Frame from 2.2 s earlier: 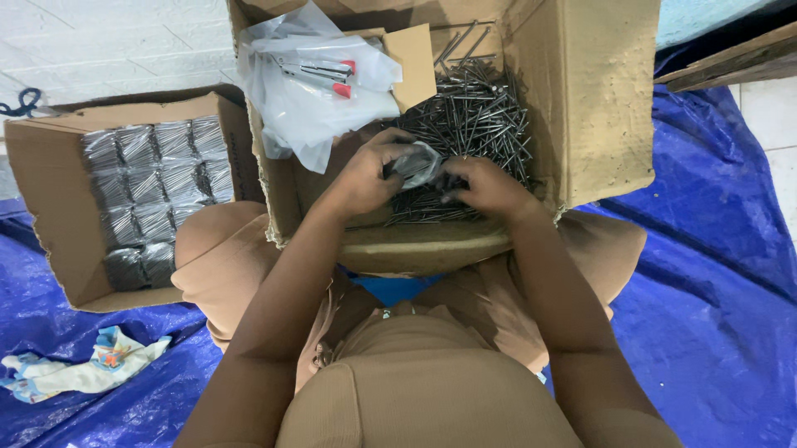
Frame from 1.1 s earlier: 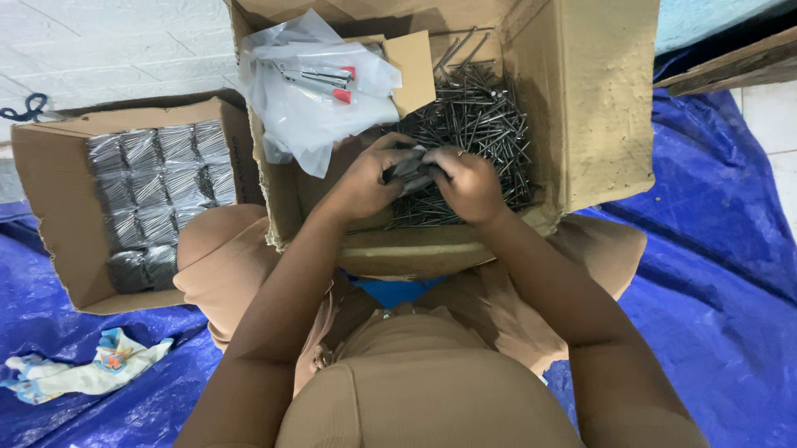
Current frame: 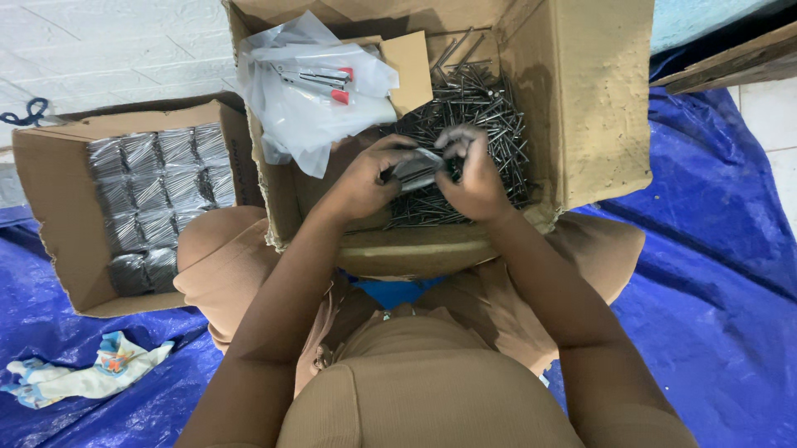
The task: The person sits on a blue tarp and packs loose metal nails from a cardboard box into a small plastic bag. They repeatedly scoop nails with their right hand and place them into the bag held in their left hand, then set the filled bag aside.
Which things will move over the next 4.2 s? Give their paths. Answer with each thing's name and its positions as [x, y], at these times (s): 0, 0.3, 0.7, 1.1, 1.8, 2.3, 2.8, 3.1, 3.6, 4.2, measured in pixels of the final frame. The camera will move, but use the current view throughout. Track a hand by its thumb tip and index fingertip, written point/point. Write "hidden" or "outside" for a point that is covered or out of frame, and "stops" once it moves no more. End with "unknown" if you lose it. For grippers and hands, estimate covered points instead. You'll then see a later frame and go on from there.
right hand: [442, 167]/[450, 133] [443, 154]/[448, 139] [451, 185]/[448, 185] [456, 186]/[448, 184] [459, 172]/[451, 168] [424, 180]/[417, 176] [422, 180]/[419, 186] [444, 196]/[440, 195] [435, 206]/[432, 206] [430, 226]/[417, 205]

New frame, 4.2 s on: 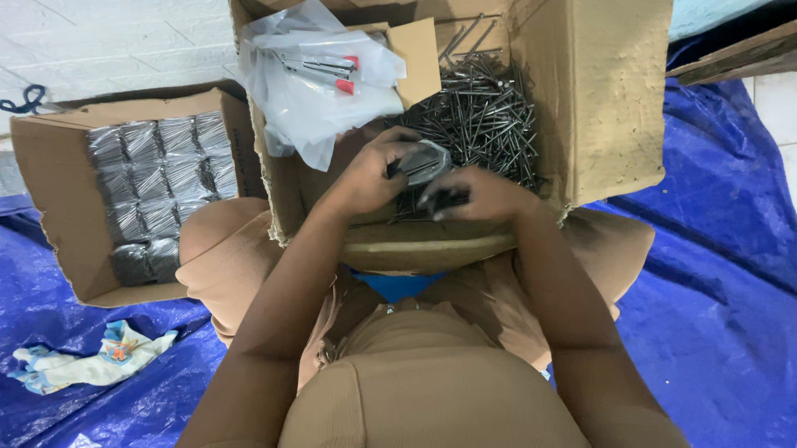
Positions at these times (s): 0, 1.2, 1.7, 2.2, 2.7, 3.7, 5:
right hand: [437, 223]/[423, 201] [434, 177]/[428, 176] [442, 199]/[441, 206] [441, 202]/[429, 200] [464, 146]/[474, 132] [434, 158]/[432, 151] [465, 187]/[458, 182]

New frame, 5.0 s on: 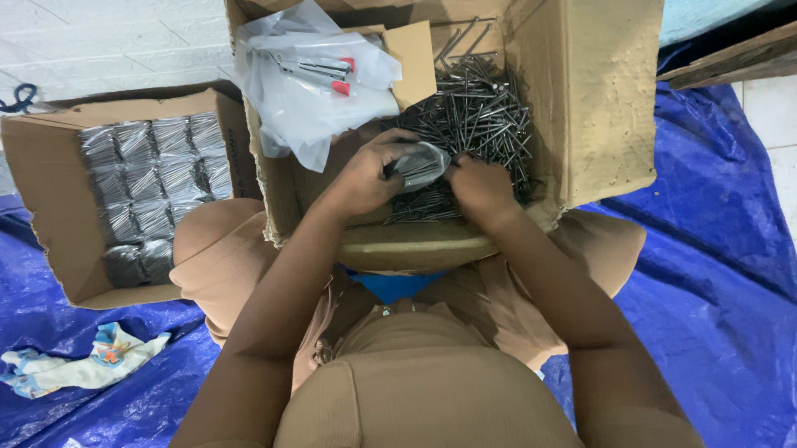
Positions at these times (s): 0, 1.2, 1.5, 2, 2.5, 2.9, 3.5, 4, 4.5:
right hand: [460, 188]/[454, 183] [434, 162]/[443, 153] [428, 169]/[429, 162] [428, 170]/[426, 167] [440, 169]/[437, 166] [444, 161]/[438, 152] [490, 183]/[478, 180] [469, 166]/[466, 157] [425, 161]/[412, 166]

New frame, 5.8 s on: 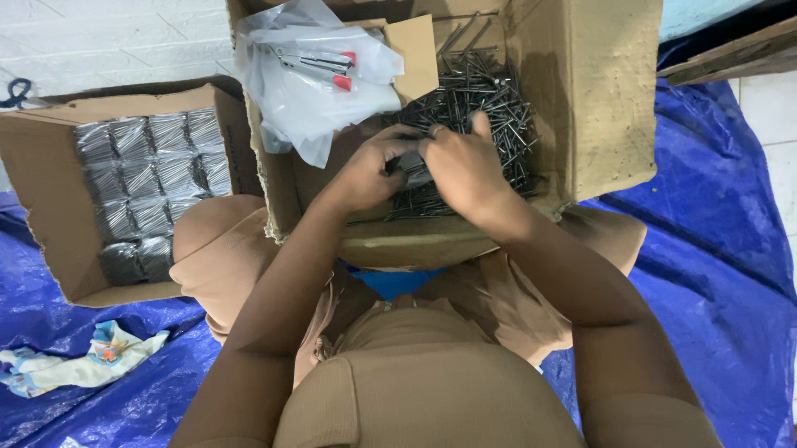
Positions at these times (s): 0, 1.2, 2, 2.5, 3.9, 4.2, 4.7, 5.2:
small clear plastic bag of nails: [410, 164] [426, 163] [424, 161] [416, 162] [420, 162] [421, 163] [420, 162] [406, 163]
right hand: [437, 159]/[429, 155] [472, 177]/[467, 177] [466, 176]/[469, 163] [430, 164]/[428, 153] [462, 176]/[457, 176] [473, 182]/[458, 177] [453, 151]/[455, 141] [420, 168]/[410, 169]

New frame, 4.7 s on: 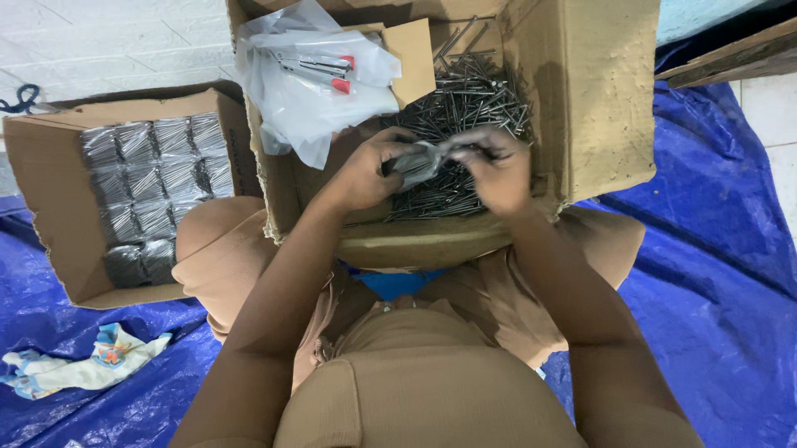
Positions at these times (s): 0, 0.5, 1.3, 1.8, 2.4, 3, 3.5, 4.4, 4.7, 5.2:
left hand: [397, 175]/[424, 151] [407, 172]/[424, 148] [401, 176]/[423, 149] [400, 177]/[425, 150] [401, 177]/[423, 154] [402, 175]/[424, 156] [404, 177]/[404, 166] [391, 158]/[404, 150] [403, 161]/[401, 149] [419, 161]/[405, 158]
right hand: [449, 152]/[451, 142] [417, 169]/[407, 170] [469, 180]/[462, 162] [470, 174]/[457, 157] [470, 175]/[457, 162] [441, 168]/[436, 159] [440, 166]/[442, 162] [435, 180]/[434, 133] [442, 170]/[436, 127] [445, 167]/[429, 131]

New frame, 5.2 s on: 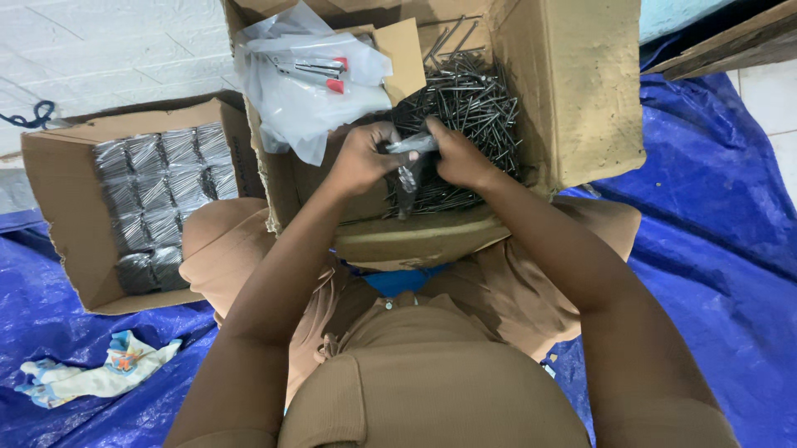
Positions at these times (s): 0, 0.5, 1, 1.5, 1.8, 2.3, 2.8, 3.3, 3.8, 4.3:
small clear plastic bag of nails: [408, 159] [411, 157] [417, 157] [416, 167] [427, 164] [415, 153] [411, 154] [416, 159] stops
left hand: [412, 152]/[399, 150] [416, 150]/[402, 152] [407, 156]/[399, 152] [390, 165]/[384, 160] [402, 172]/[393, 173] [401, 150]/[394, 147] [396, 143]/[393, 135] [383, 147]/[404, 146] [398, 150]/[406, 119] [410, 175]/[409, 156]
right hand: [440, 160]/[423, 125] [437, 160]/[425, 125] [438, 156]/[443, 157] [446, 157]/[442, 154] [456, 151]/[453, 159] [432, 150]/[433, 127] [435, 145]/[437, 114] [444, 148]/[434, 151] [450, 151]/[440, 155] [428, 174]/[431, 150]

